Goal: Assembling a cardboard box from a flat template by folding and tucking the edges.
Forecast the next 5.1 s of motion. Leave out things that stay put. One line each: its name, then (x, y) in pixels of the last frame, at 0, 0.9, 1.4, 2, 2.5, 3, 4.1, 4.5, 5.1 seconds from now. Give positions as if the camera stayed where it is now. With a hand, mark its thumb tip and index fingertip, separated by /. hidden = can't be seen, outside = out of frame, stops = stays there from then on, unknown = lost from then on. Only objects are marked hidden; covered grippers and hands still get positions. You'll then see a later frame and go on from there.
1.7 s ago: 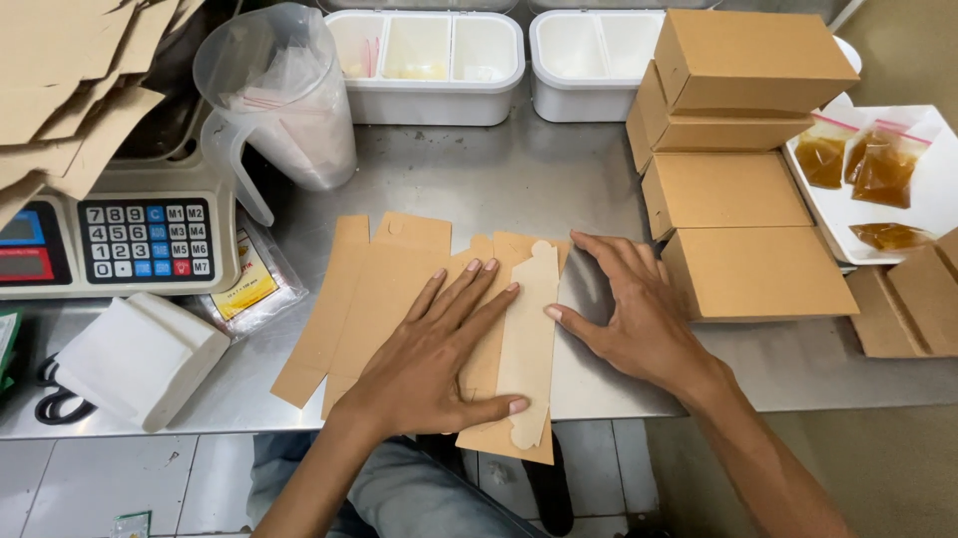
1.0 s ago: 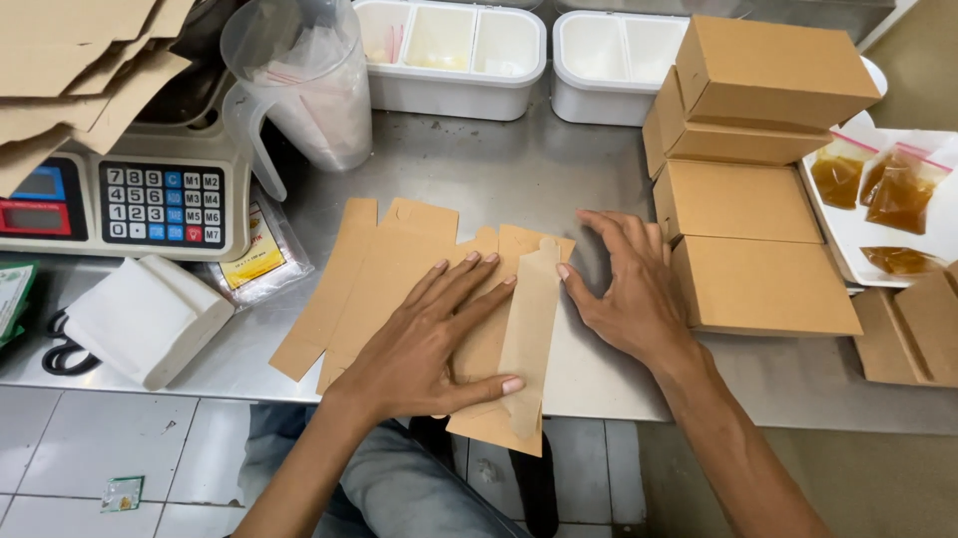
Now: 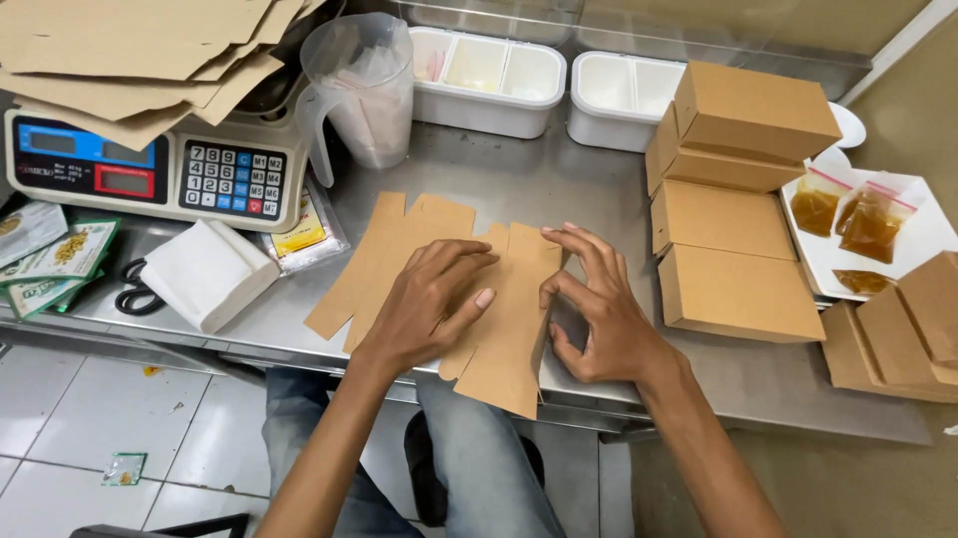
flat cardboard box template: (446, 296) (451, 292) (441, 283) (470, 254) (482, 264) stops
left hand: (492, 293)/(500, 263) (470, 276)/(483, 255) (402, 296)/(462, 267) (482, 209)/(491, 201) (544, 308)/(540, 246) (551, 326)/(551, 221) (534, 353)/(549, 233) (536, 350)/(551, 237) (535, 347)/(554, 242)
right hand: (555, 332)/(546, 309) (544, 347)/(532, 341) (554, 299)/(556, 299) (591, 290)/(609, 282) (577, 328)/(588, 306) (568, 344)/(554, 338) (552, 330)/(570, 265) (549, 321)/(566, 262) (554, 349)/(570, 263)

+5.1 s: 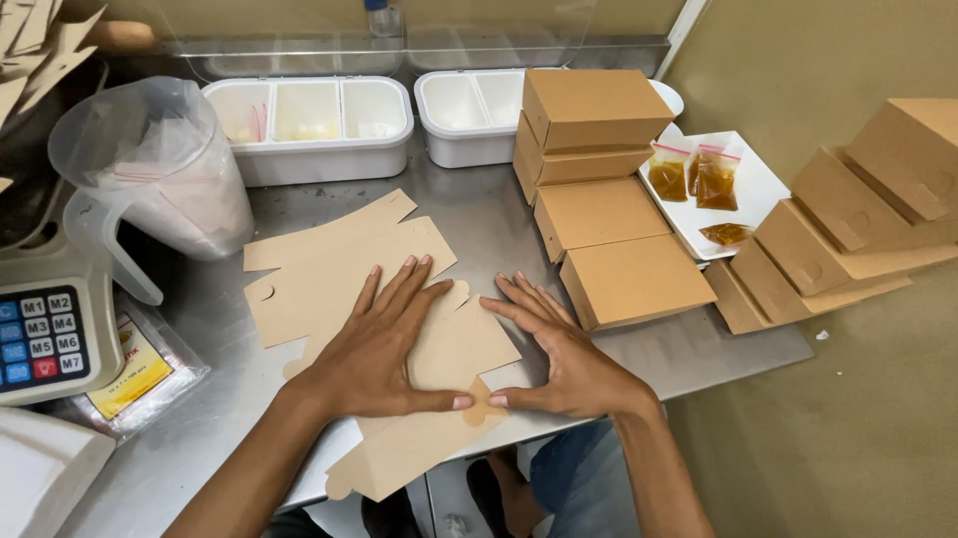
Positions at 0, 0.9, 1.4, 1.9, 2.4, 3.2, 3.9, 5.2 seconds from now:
right hand: (491, 402)/(478, 304) (483, 386)/(474, 302) (477, 375)/(475, 303) (495, 404)/(471, 315) (490, 393)/(474, 309) (480, 377)/(473, 308) (497, 409)/(470, 323) (479, 380)/(473, 315)

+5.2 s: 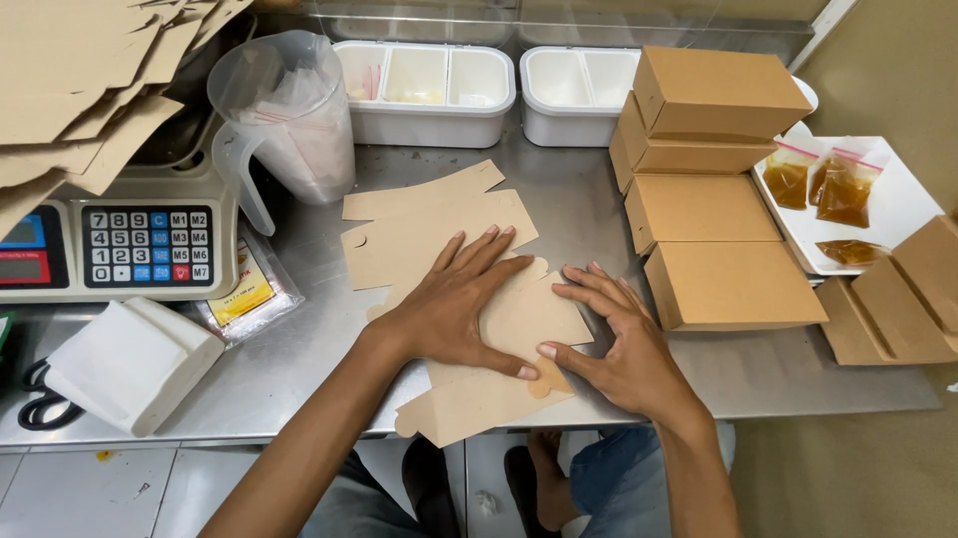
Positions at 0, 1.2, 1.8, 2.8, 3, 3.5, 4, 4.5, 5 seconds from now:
flat cardboard box template: (467, 299) (466, 290) (469, 280) stops
left hand: (537, 387)/(534, 262) (569, 314)/(505, 224) (531, 390)/(529, 235) stops
right hand: (545, 355)/(548, 291) (552, 392)/(543, 356) (549, 412)/(546, 356) (519, 389)/(524, 311) (517, 384)/(527, 318) (545, 409)/(544, 346) (541, 394)/(545, 336) (533, 382)/(542, 329) (525, 376)/(535, 327)

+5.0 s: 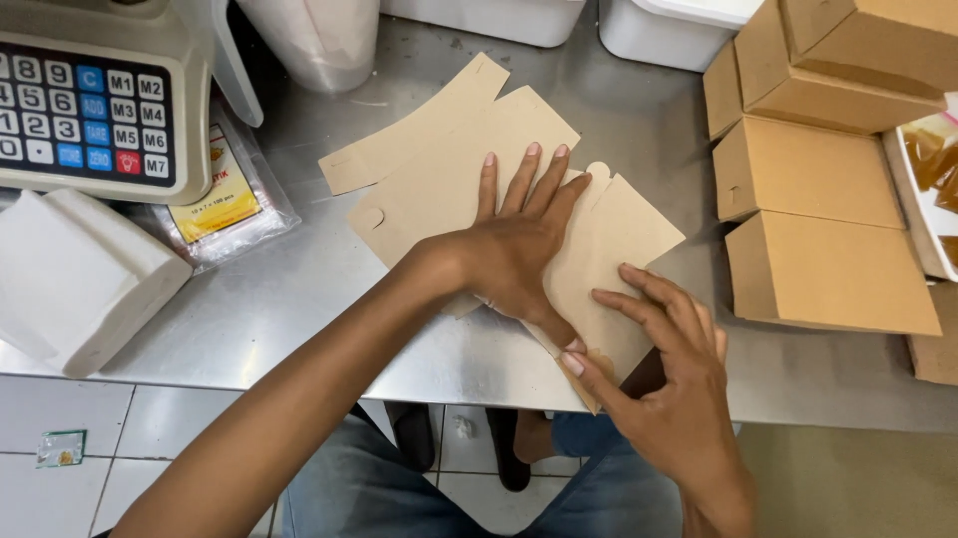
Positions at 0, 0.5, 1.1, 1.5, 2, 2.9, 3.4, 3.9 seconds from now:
flat cardboard box template: (506, 224) (518, 213) (517, 224) (513, 224) (508, 222) (531, 246) (519, 274) (497, 270)
left hand: (571, 364)/(586, 175) (569, 355)/(586, 171) (574, 359)/(590, 171) (576, 359)/(590, 170) (581, 349)/(589, 165) (593, 495)/(633, 356) (553, 461)/(546, 443) (480, 382)/(466, 374)
right hand: (570, 358)/(590, 301) (583, 372)/(596, 307) (587, 386)/(592, 315) (579, 372)/(587, 307) (569, 355)/(580, 294) (711, 379)/(692, 337) (704, 403)/(661, 339) (631, 354)/(646, 347)

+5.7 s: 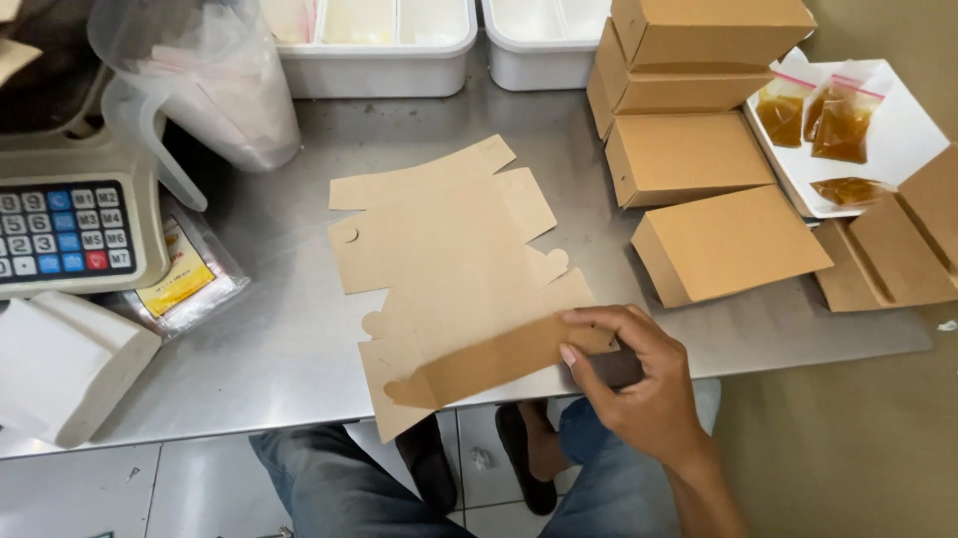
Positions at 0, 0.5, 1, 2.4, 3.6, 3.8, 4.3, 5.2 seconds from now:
flat cardboard box template: (457, 284) (461, 277) (458, 273) (459, 281) (458, 274) (456, 276) (453, 273) (434, 285)
right hand: (564, 347)/(565, 320) (613, 349)/(614, 287) (567, 341)/(563, 302) (555, 346)/(550, 269) (554, 311)/(549, 255) (553, 307)/(551, 254) (563, 305)/(554, 295) (466, 422)/(456, 349)

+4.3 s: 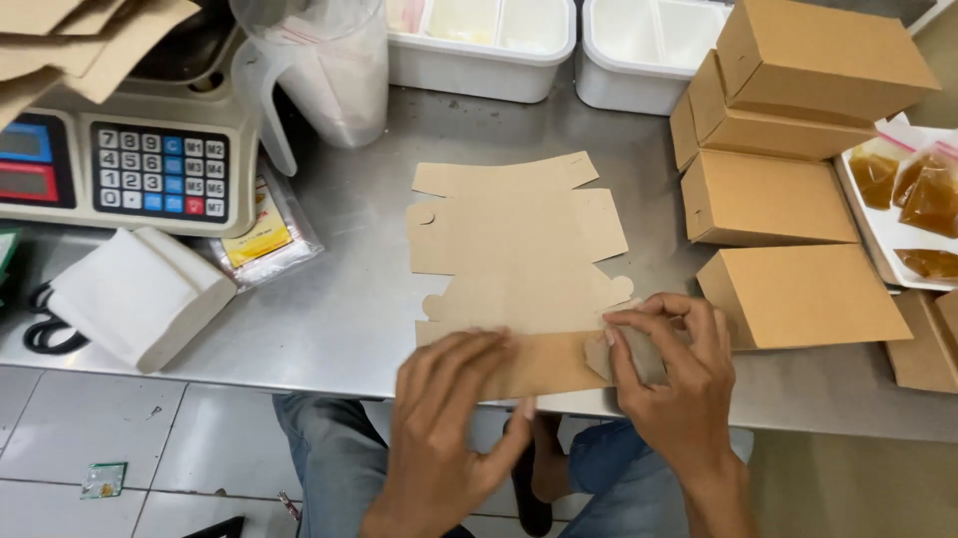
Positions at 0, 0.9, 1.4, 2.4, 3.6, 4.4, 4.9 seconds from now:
flat cardboard box template: (518, 276) (497, 285) (487, 279) (503, 269) stops
left hand: (531, 395)/(513, 346) (463, 412)/(451, 377) (422, 374)/(424, 342) (435, 329)/(430, 301) (447, 384)/(438, 293) (439, 339)/(435, 286) (443, 333)/(438, 291)
right hand: (618, 327)/(611, 315) (501, 425)/(505, 351) (491, 428)/(483, 361) (489, 424)/(495, 367) (490, 426)/(491, 360) (491, 425)/(488, 361) (487, 426)/(479, 359)

